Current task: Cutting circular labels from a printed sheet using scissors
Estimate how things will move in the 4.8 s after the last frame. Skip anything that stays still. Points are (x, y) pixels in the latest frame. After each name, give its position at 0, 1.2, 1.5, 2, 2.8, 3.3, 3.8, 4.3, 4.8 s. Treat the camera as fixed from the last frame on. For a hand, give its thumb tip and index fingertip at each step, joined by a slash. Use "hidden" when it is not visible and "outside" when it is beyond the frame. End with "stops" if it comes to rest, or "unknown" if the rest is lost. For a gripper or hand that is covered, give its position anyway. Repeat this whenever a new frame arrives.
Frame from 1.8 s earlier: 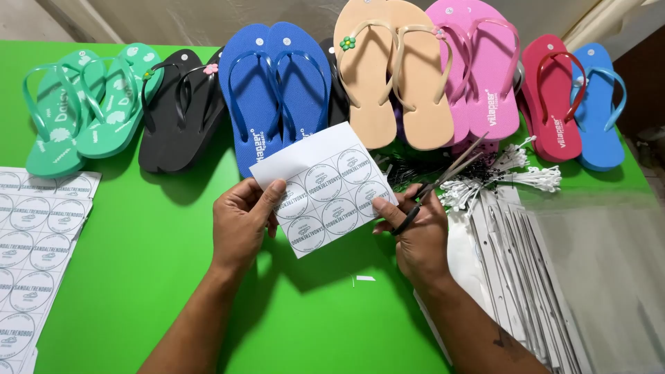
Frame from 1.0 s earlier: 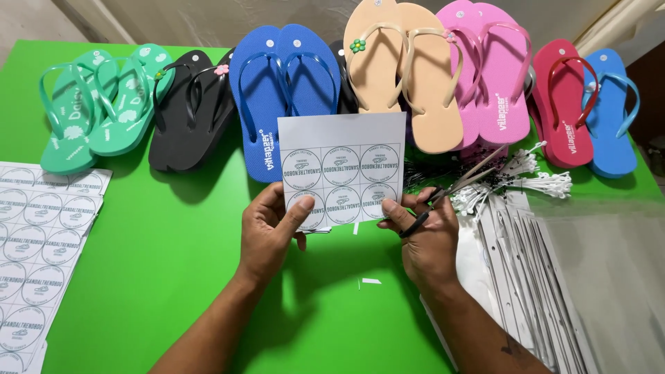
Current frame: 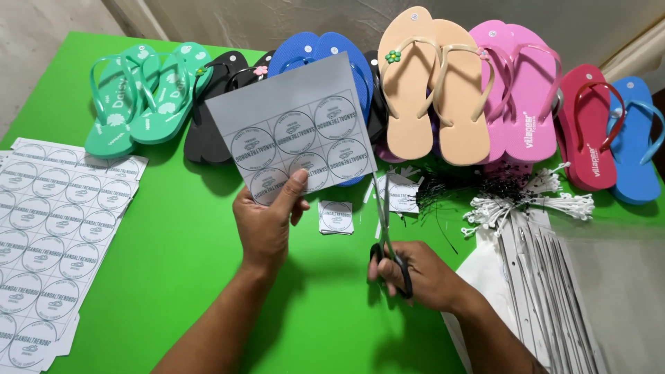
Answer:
black-handled scissors: (384, 235) (374, 245) (375, 245) (376, 246) (374, 244) stops
small sheet of printed circular labels: (293, 130) (344, 161) (345, 161) (345, 161) (342, 160) (340, 160) (337, 159) (335, 159) (328, 159)
left hand: (302, 176)/(298, 176) (343, 203)/(338, 197) (344, 203)/(339, 197) (344, 204)/(339, 198) (343, 202)/(339, 195) (341, 201)/(336, 193) (339, 200)/(334, 192) (338, 198)/(333, 192) (316, 185)/(319, 174)
right hand: (381, 265)/(373, 280) (368, 274)/(367, 293) (369, 274)/(367, 293) (369, 274)/(366, 293) (365, 272)/(369, 292) (361, 270)/(371, 293) (359, 270)/(372, 292) stops

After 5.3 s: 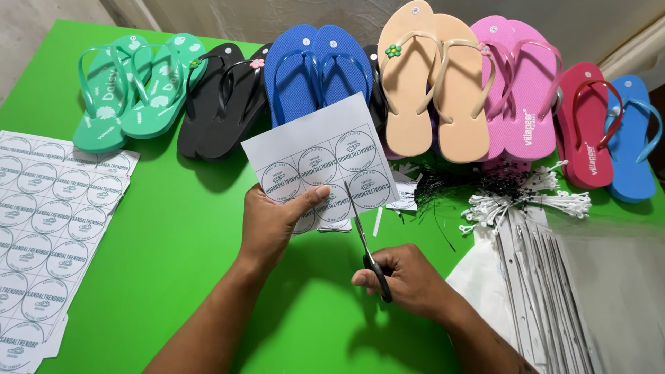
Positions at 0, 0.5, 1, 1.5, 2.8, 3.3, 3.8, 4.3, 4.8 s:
small sheet of printed circular labels: (320, 165) (328, 171) (326, 171) (324, 171) (330, 180) (330, 180) (330, 180) (334, 182) (339, 185)
left hand: (327, 191)/(317, 171) (334, 198)/(326, 180) (333, 198)/(322, 180) (333, 198)/(322, 180) (340, 204)/(329, 188) (339, 204)/(328, 188) (339, 204)/(328, 185) (337, 200)/(329, 186) (341, 203)/(333, 190)

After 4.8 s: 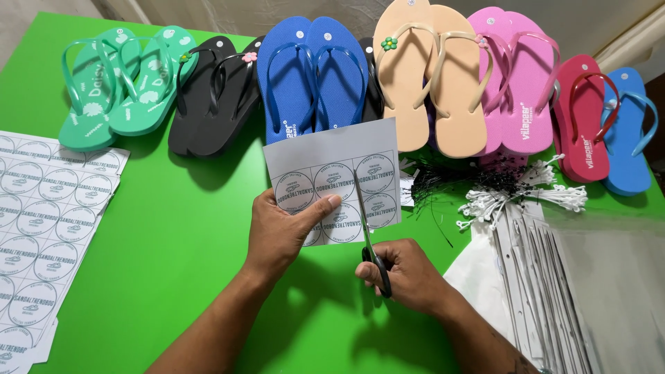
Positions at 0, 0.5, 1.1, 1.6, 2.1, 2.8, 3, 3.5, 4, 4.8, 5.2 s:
small sheet of printed circular labels: (335, 182) (333, 182) (333, 184) (341, 190) (339, 190) (335, 192) (331, 193) (339, 197) stops

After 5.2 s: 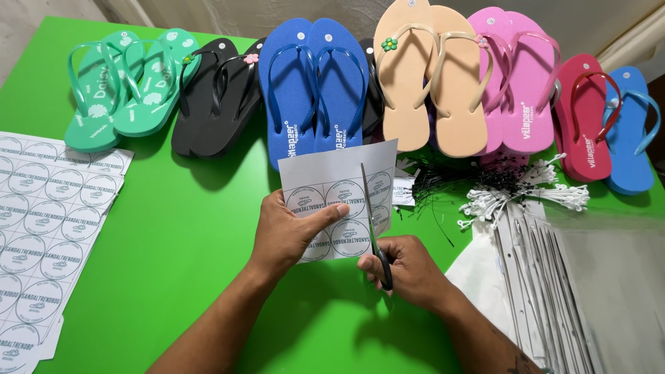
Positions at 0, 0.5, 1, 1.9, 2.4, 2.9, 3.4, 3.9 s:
black-handled scissors: (372, 231) (375, 227) (375, 227) (377, 225) (385, 217) (398, 215) (461, 200) (462, 199)
small sheet of printed circular labels: (340, 199) (345, 207) (340, 206) (342, 212) (322, 207) (273, 218) (262, 224) (262, 224)
left hand: (346, 208)/(335, 194) (350, 215)/(343, 203) (350, 214)/(343, 204) (353, 221)/(346, 208) (330, 203)/(327, 205) (262, 200)/(258, 203) (330, 217)/(330, 212) (350, 224)/(340, 212)
right hand: (355, 259)/(373, 279) (364, 257)/(375, 277) (361, 254)/(374, 277) (363, 252)/(374, 273) (367, 241)/(374, 266) (379, 228)/(379, 257) (412, 198)/(412, 210) (397, 202)/(420, 195)

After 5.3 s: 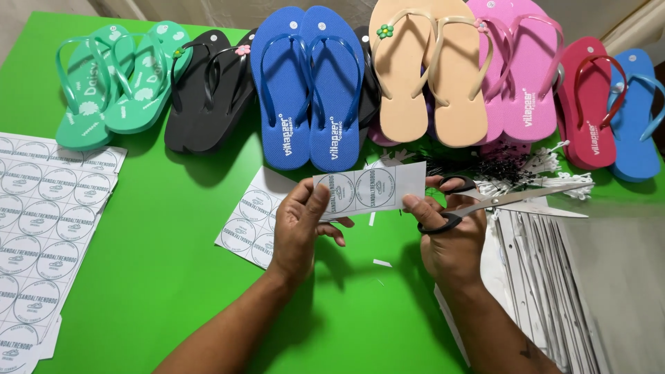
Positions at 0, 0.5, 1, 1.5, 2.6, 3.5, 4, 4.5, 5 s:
black-handled scissors: (488, 202) (483, 210) (480, 210) (477, 195) (364, 235) (364, 235) (363, 234) stops
paper strip with two circular labels: (369, 190) (365, 191) (338, 187) (263, 166) (312, 182) (325, 188) stops
left hand: (323, 185)/(338, 184) (376, 213)/(367, 211) (353, 195)/(348, 199) (282, 162)/(270, 173) (330, 193)/(332, 178) (343, 200)/(343, 184) (341, 198)/(342, 183) (339, 197)/(343, 186) (336, 195)/(338, 182)
right hand: (415, 197)/(446, 189) (412, 202)/(442, 195) (408, 201)/(433, 195) (428, 188)/(423, 189) (356, 270)/(357, 271) (354, 267)/(362, 276) (353, 266)/(364, 274) stops

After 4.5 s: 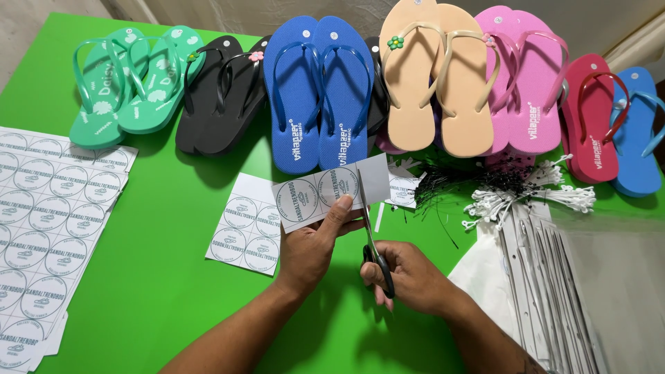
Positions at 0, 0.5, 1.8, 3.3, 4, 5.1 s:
black-handled scissors: (370, 238) (368, 236) (367, 236) (360, 239) (446, 213) (471, 188)
paper strip with two circular labels: (331, 192) (330, 192) (327, 193) (296, 188) (363, 204) (445, 165)
blank paper offcut: hidden hidden hidden (346, 167) (320, 196) (328, 209)
left hand: (349, 202)/(352, 192) (346, 200)/(347, 187) (348, 198)/(352, 192) (330, 187)/(327, 175) (373, 225)/(366, 221) (316, 227)/(319, 192)
right hand: (358, 269)/(369, 281) (356, 267)/(371, 280) (353, 268)/(371, 280) (350, 279)/(380, 281) (386, 230)/(408, 209) (437, 184)/(456, 185)

